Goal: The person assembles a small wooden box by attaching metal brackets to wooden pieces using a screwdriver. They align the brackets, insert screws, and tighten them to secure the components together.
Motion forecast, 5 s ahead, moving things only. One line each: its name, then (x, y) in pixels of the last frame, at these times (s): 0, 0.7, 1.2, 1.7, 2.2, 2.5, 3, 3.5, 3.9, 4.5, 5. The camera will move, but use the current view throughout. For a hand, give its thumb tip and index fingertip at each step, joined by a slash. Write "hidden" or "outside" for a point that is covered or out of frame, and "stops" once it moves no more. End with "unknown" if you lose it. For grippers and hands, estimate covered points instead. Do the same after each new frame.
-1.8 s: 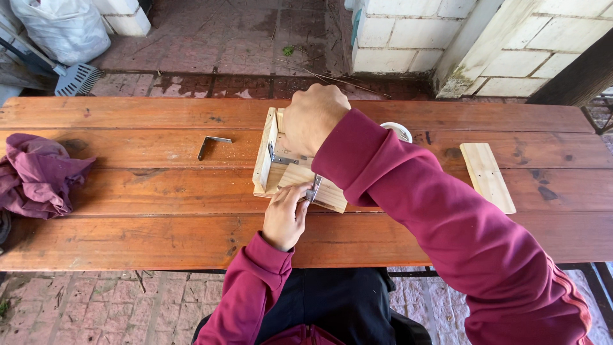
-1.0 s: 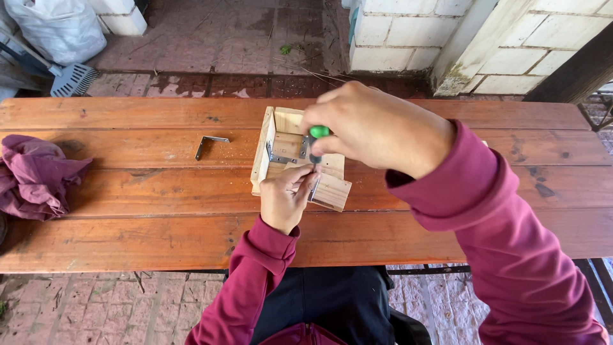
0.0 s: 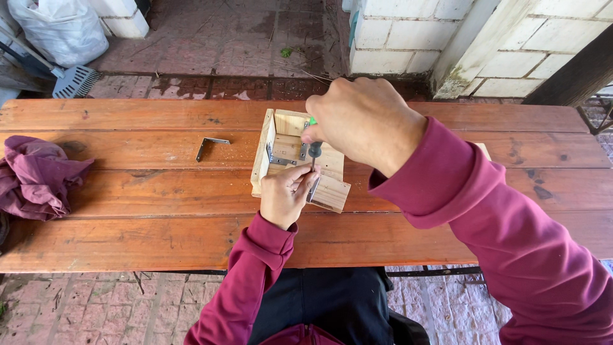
green and black screwdriver: (315, 149) (313, 149) (315, 148) (318, 153) (320, 143) (314, 146) (326, 153) (313, 168) (314, 164) (341, 166) (375, 168)
left hand: (316, 174)/(318, 164) (313, 174)/(319, 167) (315, 172)/(319, 170) (319, 176)/(322, 174) (321, 148)/(332, 160) (312, 151)/(319, 172) (317, 148)/(334, 167) (313, 200)/(306, 194) (316, 201)/(308, 194) (313, 198)/(307, 192) (306, 186)/(309, 178)
right hand: (305, 140)/(331, 125) (317, 145)/(322, 132) (294, 136)/(330, 127) (319, 144)/(321, 128) (323, 135)/(325, 124) (302, 137)/(325, 126) (312, 128)/(342, 132) (310, 139)/(315, 147) (311, 136)/(315, 137) (346, 162)/(364, 158) (386, 188)/(384, 170)

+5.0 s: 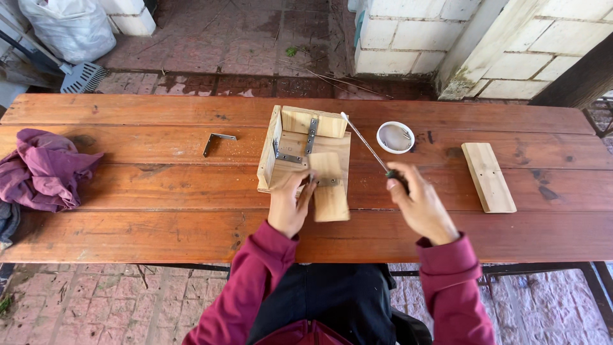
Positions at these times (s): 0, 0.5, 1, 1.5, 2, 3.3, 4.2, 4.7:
green and black screwdriver: (381, 164) (358, 192) (354, 210) (379, 175) (348, 145) (334, 142) (337, 137) (331, 143)
left hand: (312, 181)/(315, 173) (308, 170)/(311, 165) (311, 170)/(313, 159) (325, 172)/(332, 153) (338, 174)/(339, 165) (334, 161)/(338, 153) (338, 153)/(339, 152) (334, 155)/(335, 155)
right hand: (392, 184)/(389, 166) (368, 207)/(359, 191) (363, 222)/(351, 204) (384, 183)/(395, 163) (342, 151)/(346, 110) (342, 133)/(328, 103) (339, 123)/(353, 113) (320, 118)/(350, 113)

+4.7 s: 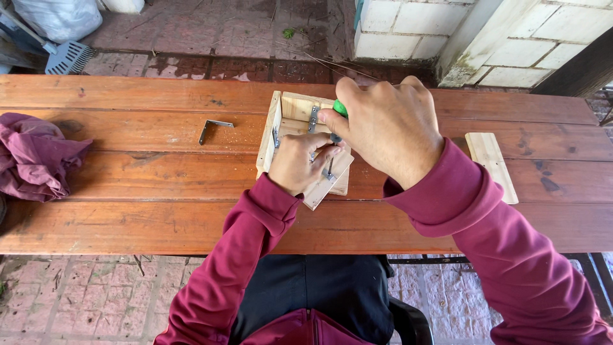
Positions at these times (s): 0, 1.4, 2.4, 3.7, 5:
green and black screwdriver: (336, 135) (337, 157) hidden (399, 150) (355, 207)
left hand: (338, 147)/(339, 146) (333, 163)/(338, 156) (337, 162)/(336, 160) (293, 162)/(301, 150) (306, 178)/(318, 150)
right hand: (326, 108)/(357, 103) (341, 130)/(349, 126) (331, 124)/(336, 129) (393, 164)/(400, 146) (361, 216)/(357, 201)

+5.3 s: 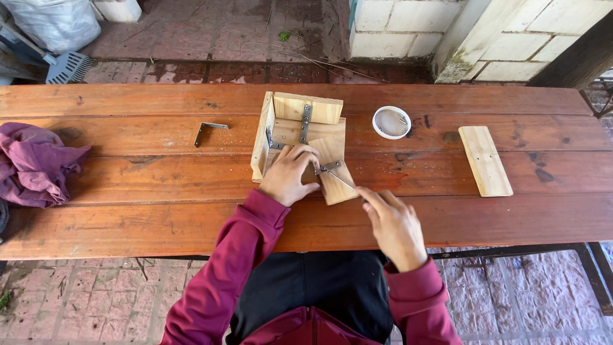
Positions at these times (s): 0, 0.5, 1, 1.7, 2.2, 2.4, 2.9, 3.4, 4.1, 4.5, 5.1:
green and black screwdriver: (358, 191) (365, 177) (369, 170) (359, 170) (357, 169) (357, 170) (357, 177) (382, 177) (404, 153) (350, 122) (340, 119)
left hand: (315, 186)/(315, 167) (328, 182)/(318, 163) (324, 179)/(318, 163) (325, 176)/(319, 165) (324, 179)/(319, 166) (324, 180)/(319, 166) (325, 176)/(322, 157) (325, 164)/(327, 150) (319, 158)/(318, 138) (333, 146)/(337, 138) (330, 145)/(329, 141)
right hand: (365, 208)/(355, 191) (368, 182)/(363, 166) (366, 181)/(367, 162) (349, 197)/(351, 154) (349, 197)/(349, 154) (351, 196)/(349, 154) (342, 200)/(350, 160) (382, 198)/(387, 177) (413, 146)/(442, 121) (350, 116)/(374, 71) (346, 112)/(346, 71)

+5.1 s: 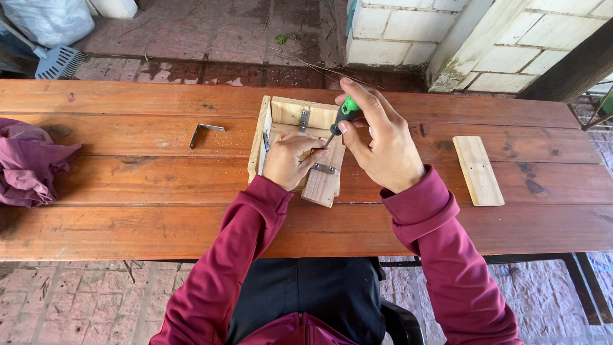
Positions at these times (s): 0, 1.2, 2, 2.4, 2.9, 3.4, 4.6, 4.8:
green and black screwdriver: (337, 127) (330, 134) (324, 141) (325, 140) (328, 134) (326, 139) (328, 142) (323, 146)
left hand: (325, 151)/(325, 148) (308, 168)/(310, 164) (308, 169)/(310, 164) (308, 168)/(311, 163) (308, 170)/(311, 164) (320, 165)/(318, 158) (313, 168)/(321, 158) (313, 166)/(320, 151)
right hand: (344, 120)/(345, 80) (337, 129)/(341, 121) (328, 129)/(329, 116) (331, 128)/(335, 112) (331, 110)/(338, 111) (322, 115)/(335, 121) (339, 118)/(345, 130) (333, 121)/(338, 132)

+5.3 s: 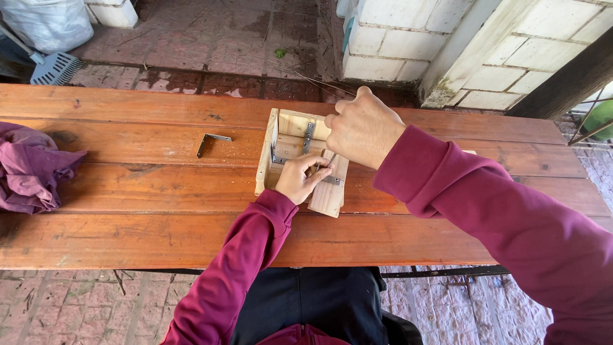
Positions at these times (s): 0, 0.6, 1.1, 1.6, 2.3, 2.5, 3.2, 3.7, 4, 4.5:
green and black screwdriver: (334, 155) (339, 150) (344, 149) (344, 140) (335, 152) (336, 153) (357, 149) (375, 150) (363, 149) (350, 149)
left hand: (331, 170)/(332, 165) (330, 171)/(329, 168) (329, 171)/(330, 168) (331, 169)/(330, 168) (330, 171)/(327, 167) (329, 170)/(326, 166) (334, 171)/(333, 168) (323, 170)/(334, 171) (327, 174)/(334, 166) (352, 163)/(346, 158)
right hand: (345, 134)/(350, 143) (343, 125)/(349, 136) (339, 136)/(344, 131) (341, 132)/(356, 131) (338, 145)/(340, 131) (336, 144)/(341, 127) (363, 151)/(378, 146) (378, 157)/(387, 148) (369, 152)/(375, 142) (349, 141)/(356, 130)

